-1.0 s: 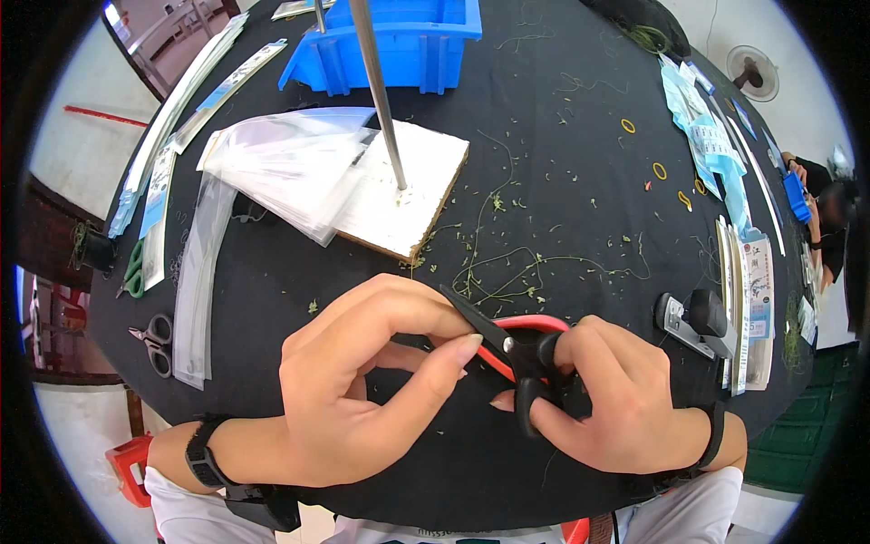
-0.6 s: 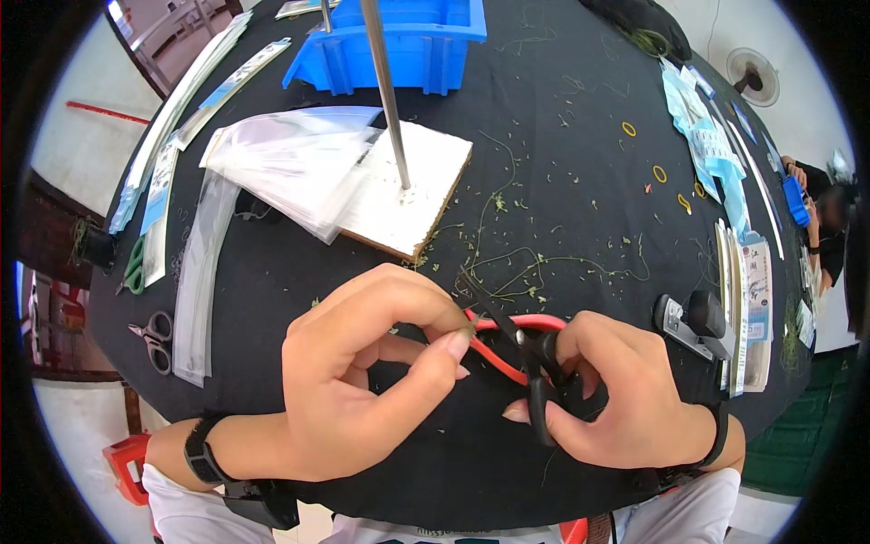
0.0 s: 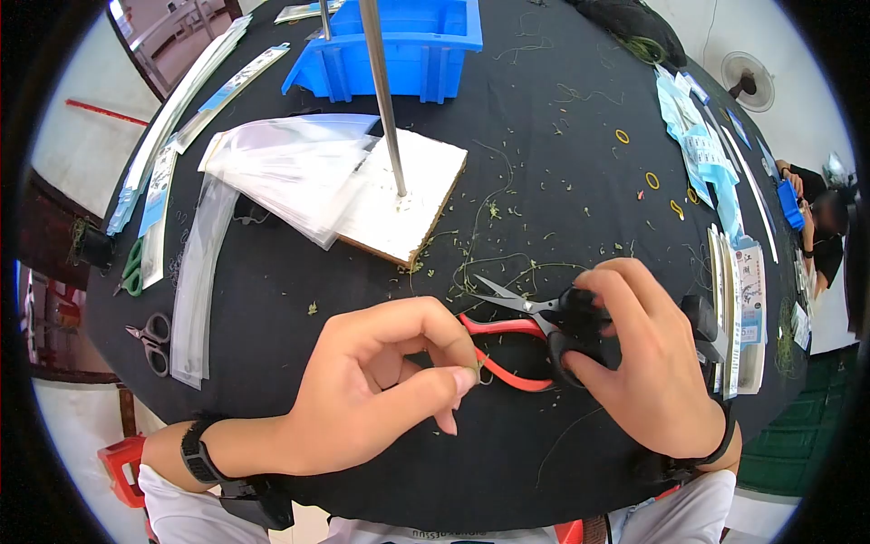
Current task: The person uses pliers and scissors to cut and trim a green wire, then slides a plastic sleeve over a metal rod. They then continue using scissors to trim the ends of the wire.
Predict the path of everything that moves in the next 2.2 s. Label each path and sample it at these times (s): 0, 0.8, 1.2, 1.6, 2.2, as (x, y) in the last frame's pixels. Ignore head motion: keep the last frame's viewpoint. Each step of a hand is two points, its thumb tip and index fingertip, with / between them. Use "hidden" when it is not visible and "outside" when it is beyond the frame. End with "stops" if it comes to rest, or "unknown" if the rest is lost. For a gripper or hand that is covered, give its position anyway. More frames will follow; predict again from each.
small piece of green wire with hook: (483, 373) (498, 412) (508, 384) stops
left hand: (464, 377)/(466, 373) (486, 416)/(487, 407) (488, 400)/(490, 381) (478, 394)/(486, 382) (473, 393)/(488, 381)
right hand: (572, 351)/(593, 294) (514, 411)/(516, 394) (524, 388)/(525, 376) (537, 378)/(535, 368) (521, 383)/(527, 369)

